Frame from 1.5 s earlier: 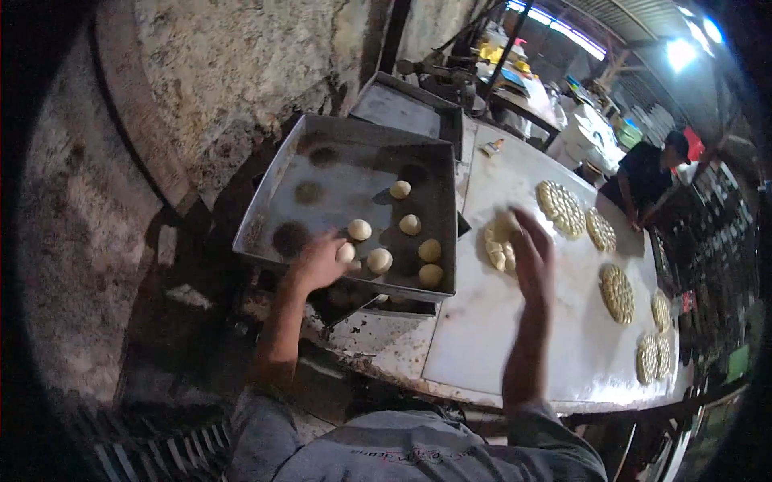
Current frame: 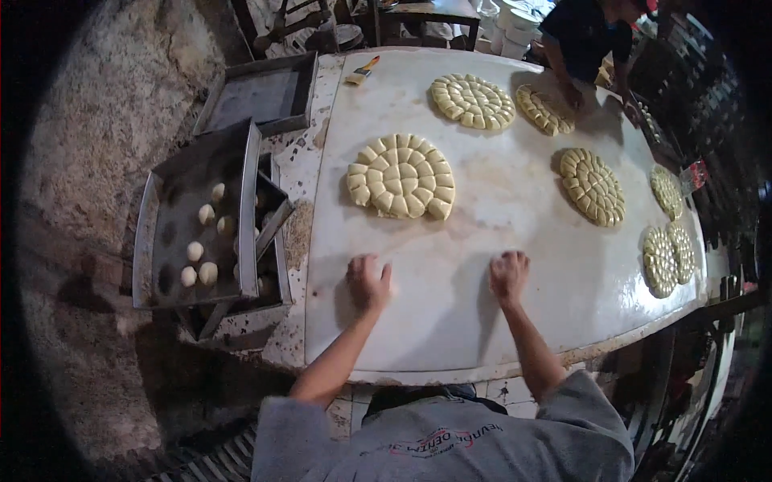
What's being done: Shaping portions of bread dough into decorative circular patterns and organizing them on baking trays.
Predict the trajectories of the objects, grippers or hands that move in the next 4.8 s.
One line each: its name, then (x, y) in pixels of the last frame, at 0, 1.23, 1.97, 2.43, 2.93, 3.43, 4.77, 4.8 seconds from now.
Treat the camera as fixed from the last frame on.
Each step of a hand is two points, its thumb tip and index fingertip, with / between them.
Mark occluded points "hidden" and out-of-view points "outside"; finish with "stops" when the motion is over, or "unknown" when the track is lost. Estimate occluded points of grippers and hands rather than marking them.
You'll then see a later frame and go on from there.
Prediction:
small dough ball: (372, 280) (383, 307) (175, 269) stops
small dough ball: (508, 270) (525, 280) (256, 177) (234, 198) stops
small dough ball: hidden hidden hidden hidden hidden (397, 330) (173, 226) (179, 232)
small dough ball: hidden hidden hidden (447, 209) (428, 229) (533, 342) (432, 299) (407, 286)
left hand: (392, 274)/(381, 270) (392, 309)/(386, 301) (177, 295)/(179, 262) (386, 338)/(382, 338) (405, 277)/(397, 270) (406, 335)/(393, 312) (180, 228)/(169, 221) (187, 235)/(174, 226)
right hand: (495, 266)/(503, 262) (514, 275)/(519, 270) (249, 181)/(248, 164) (452, 257)/(458, 254) (429, 227)/(435, 231) (524, 334)/(533, 324) (432, 297)/(426, 283) (404, 288)/(400, 269)

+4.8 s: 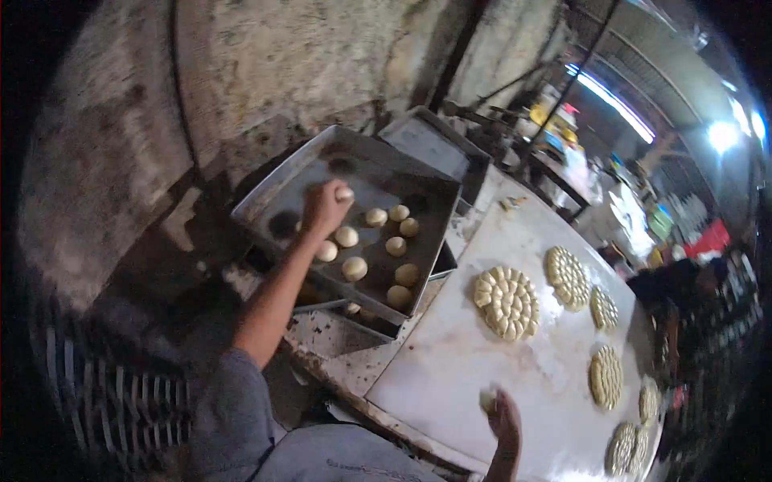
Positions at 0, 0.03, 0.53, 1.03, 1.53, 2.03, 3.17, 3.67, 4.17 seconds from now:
small dough ball: (344, 194) (339, 202) (334, 214) stops
small dough ball: (487, 400) (486, 382) (423, 210) stops
small dough ball: hidden hidden hidden (486, 292) hidden hidden (468, 414) (326, 194) (331, 192)
small dough ball: hidden hidden hidden (481, 420) (492, 421) (519, 428) (543, 444) (485, 300) (369, 230)
left hand: (355, 204)/(344, 186) (348, 213)/(340, 193) (426, 391)/(432, 389) (529, 389)/(532, 392) (490, 418)/(489, 421) (476, 424)/(472, 415) (473, 422)/(475, 414) (336, 191)/(330, 181) (438, 402)/(453, 398)
right hand: (499, 398)/(494, 387) (496, 382)/(493, 368) (456, 247)/(472, 238) (477, 421)/(485, 418) (490, 420)/(495, 419) (527, 429)/(527, 426) (537, 438)/(541, 434) (490, 313)/(502, 287) (490, 320)/(499, 315)

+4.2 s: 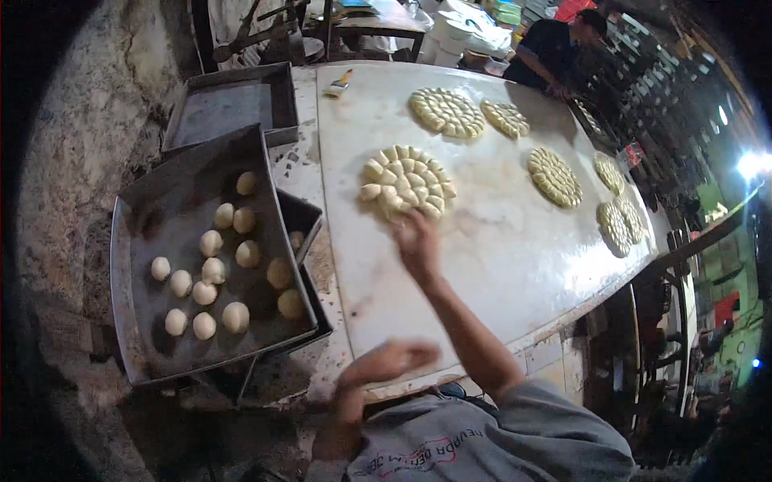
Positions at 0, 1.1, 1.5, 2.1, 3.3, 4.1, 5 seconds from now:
small dough ball: hidden (407, 309) (435, 294) (428, 325) (158, 343) stops
small dough ball: hidden (492, 290) (488, 265) (513, 292) (238, 285) stops
small dough ball: hidden hidden hidden hidden hidden (425, 310) (427, 331)
small dough ball: hidden hidden hidden hidden hidden (427, 176) (543, 294)
left hand: (419, 371)/(428, 350) (419, 306)/(414, 302) (441, 292)/(436, 291) (439, 319)/(437, 319) (233, 468)/(251, 458) (429, 301)/(427, 302) (416, 323)/(408, 309)
right hand: (397, 233)/(402, 221) (500, 288)/(504, 279) (494, 268)/(498, 267) (508, 293)/(510, 292) (302, 266)/(308, 250) (427, 174)/(429, 174) (548, 290)/(548, 282)

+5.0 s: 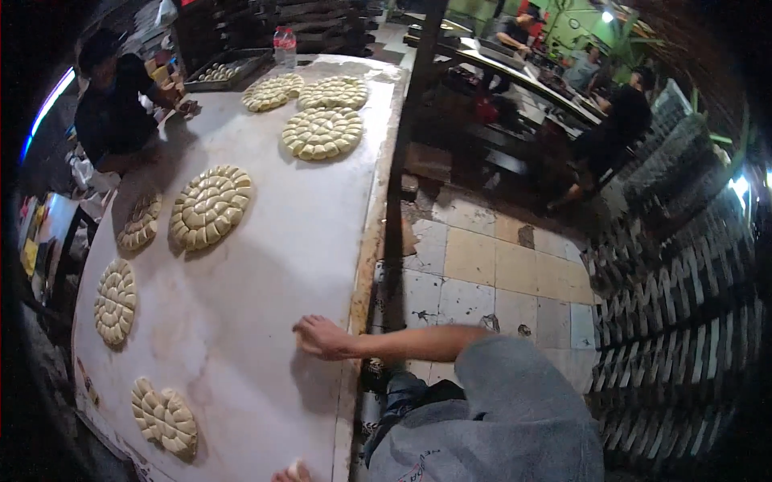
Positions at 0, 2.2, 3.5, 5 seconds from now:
small dough ball: hidden hidden (285, 468) outside
left hand: (291, 467)/(274, 469) outside (295, 465)/(274, 462) (274, 480)/outside

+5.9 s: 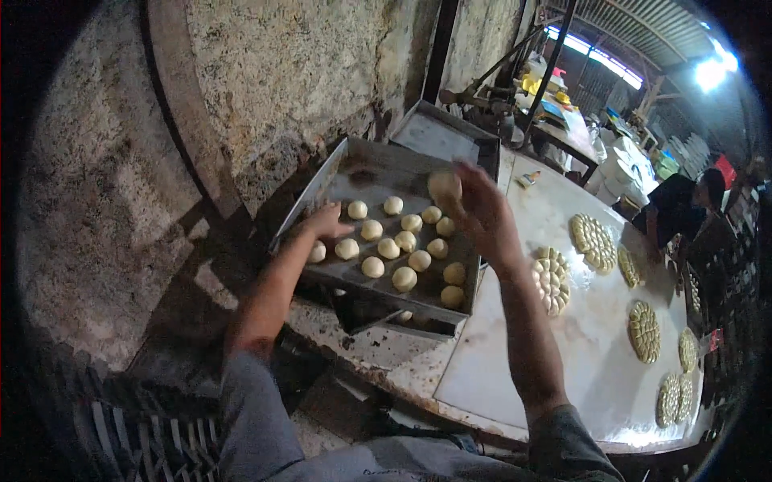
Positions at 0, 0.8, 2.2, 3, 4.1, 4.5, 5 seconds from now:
small dough ball: (444, 187) hidden hidden hidden (391, 206) stops
small dough ball: hidden hidden (509, 374) (524, 385) (467, 380) (340, 265) (333, 267)
small dough ball: hidden hidden (522, 381) (565, 391) (583, 407) (476, 243) (427, 296)
left hand: (344, 225)/(338, 203) (516, 316)/(509, 315) (528, 376)/(524, 375) (538, 380)/(535, 380) (476, 376)/(483, 366) (354, 283)/(349, 269) (527, 314)/(522, 316)
right hand: (446, 201)/(453, 169) (585, 403)/(586, 403) (544, 380)/(549, 379) (578, 387)/(581, 384) (588, 395)/(587, 394) (474, 257)/(488, 236) (583, 399)/(583, 400)

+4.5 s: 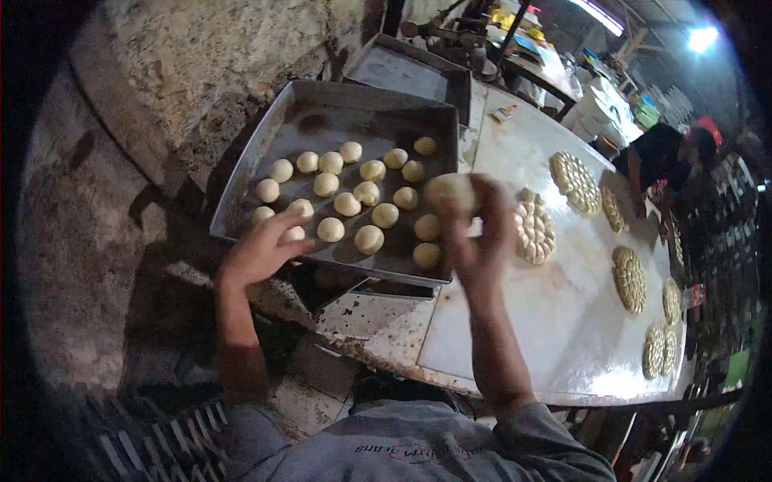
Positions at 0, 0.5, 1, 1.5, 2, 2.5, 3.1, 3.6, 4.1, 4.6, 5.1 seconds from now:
small dough ball: (450, 193) (396, 258) (396, 258) (396, 258) (396, 258) (396, 258) (396, 258) (396, 258) (396, 258) (396, 258) hidden
small dough ball: hidden hidden (575, 232) (507, 336) (501, 352) (506, 325) (488, 333) (255, 158) (280, 149) stops
small dough ball: hidden hidden hidden (562, 343) (559, 364) (569, 333) (581, 340) (496, 196) (313, 142) stops
left hand: (310, 257)/(303, 240) (509, 263)/(504, 264) (564, 237)/(565, 235) (516, 343)/(518, 334) (512, 347)/(508, 344) (511, 320)/(509, 318) (488, 342)/(490, 330) (285, 154)/(275, 138) (384, 357)/(403, 338) (498, 276)/(484, 272) (492, 241)/(480, 237)
right hand: (451, 216)/(467, 189) (572, 348)/(572, 349) (584, 336)/(582, 337) (583, 335)/(578, 339) (559, 352)/(564, 349) (571, 328)/(573, 328) (574, 338)/(578, 335) (512, 222)/(508, 185) (431, 111)/(441, 97) (573, 363)/(574, 365) (576, 344)/(577, 347)

